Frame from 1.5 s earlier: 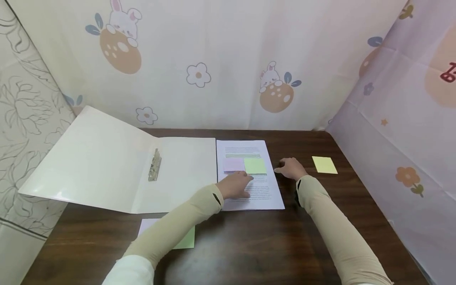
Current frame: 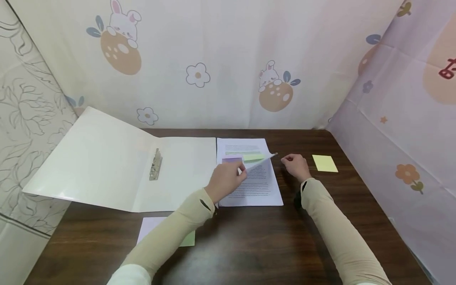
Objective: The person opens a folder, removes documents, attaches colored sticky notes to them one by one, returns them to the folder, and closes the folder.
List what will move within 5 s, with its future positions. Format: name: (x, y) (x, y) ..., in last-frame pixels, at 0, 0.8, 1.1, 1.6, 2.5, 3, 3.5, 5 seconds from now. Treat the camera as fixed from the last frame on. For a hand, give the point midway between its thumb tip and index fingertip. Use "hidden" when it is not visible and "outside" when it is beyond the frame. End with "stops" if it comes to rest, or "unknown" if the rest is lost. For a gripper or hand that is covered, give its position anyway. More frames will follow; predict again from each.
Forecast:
left hand: (251, 173) (201, 156) (187, 165) (174, 178) (214, 170) (240, 174) (241, 179) (246, 179)
right hand: (290, 160) (269, 175) (269, 174) (269, 175) (269, 174) (269, 174) (269, 174) (317, 156)

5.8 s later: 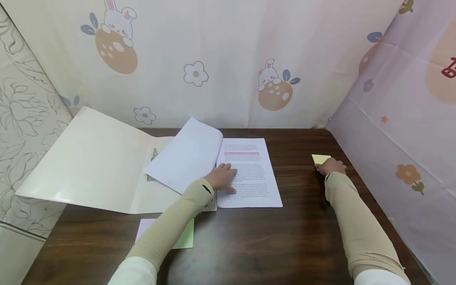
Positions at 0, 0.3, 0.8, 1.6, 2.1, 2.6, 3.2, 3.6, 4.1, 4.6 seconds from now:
yellow sticky note pad: (322, 161) (322, 161) (319, 164) (316, 162) (305, 159) (299, 157) (286, 154) (274, 155) (263, 158) (254, 158)
left hand: (243, 182) (243, 182) (243, 182) (242, 178) (242, 176) (242, 174) (242, 167) (241, 164) (243, 163) (244, 161)
right hand: (332, 165) (334, 165) (332, 167) (334, 161) (321, 156) (313, 154) (303, 150) (291, 152) (281, 154) (271, 154)

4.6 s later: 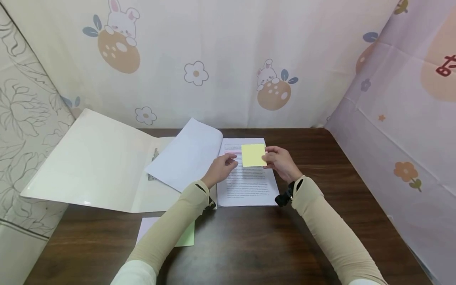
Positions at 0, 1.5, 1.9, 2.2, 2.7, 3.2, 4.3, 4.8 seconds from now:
yellow sticky note pad: (254, 155) (243, 162) (243, 164) (242, 164) (242, 168) (239, 171) (227, 177) (220, 187)
single yellow sticky note: hidden hidden hidden hidden (244, 159) (243, 160) (259, 150) (255, 152)
left hand: (244, 160) (242, 160) (243, 161) (243, 160) (243, 158) (242, 162) (229, 171) (223, 181)
right hand: (271, 153) (252, 161) (248, 165) (247, 165) (253, 163) (252, 164) (266, 156) (267, 155)

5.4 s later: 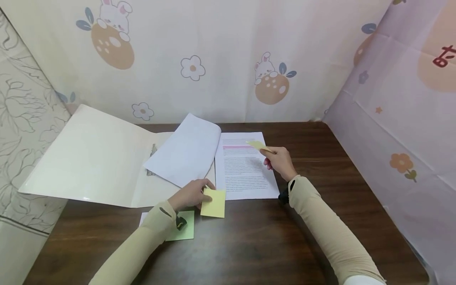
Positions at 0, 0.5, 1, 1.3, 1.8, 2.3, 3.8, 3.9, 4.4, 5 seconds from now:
yellow sticky note pad: (213, 203) (209, 215) stops
single yellow sticky note: (259, 146) (259, 146) (257, 146) (257, 147) (249, 149) (245, 150) (243, 154) stops
left hand: (219, 197) (214, 208) (211, 210) (215, 199) (229, 169) (241, 156) (243, 156) (243, 156) (243, 158) (244, 160)
right hand: (268, 152) (267, 152) (267, 151) (267, 152) (262, 152) (259, 154) (256, 152) (256, 152) (256, 153) (256, 157)

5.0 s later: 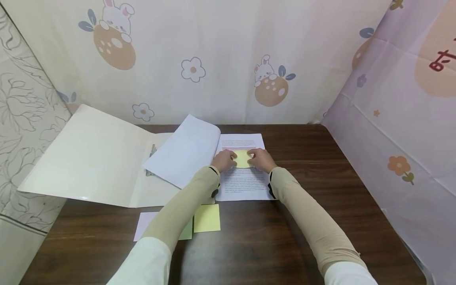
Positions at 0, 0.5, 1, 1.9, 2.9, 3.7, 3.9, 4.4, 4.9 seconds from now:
left hand: (243, 161) (244, 162) (245, 160) (242, 162) (242, 165) (210, 151) (190, 144) (171, 141) (170, 143)
right hand: (255, 158) (253, 162) (245, 162) (258, 161) (253, 160) (273, 173) stops

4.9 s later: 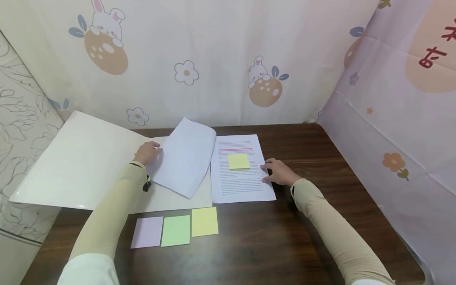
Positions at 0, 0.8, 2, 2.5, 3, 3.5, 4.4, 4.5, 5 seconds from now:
left hand: (165, 147) (196, 135) (219, 170) (222, 175) (222, 172) (216, 167) (156, 153) (153, 155) (151, 163)
right hand: (270, 174) (269, 174) (266, 163) (267, 163) (270, 161) (270, 164) stops

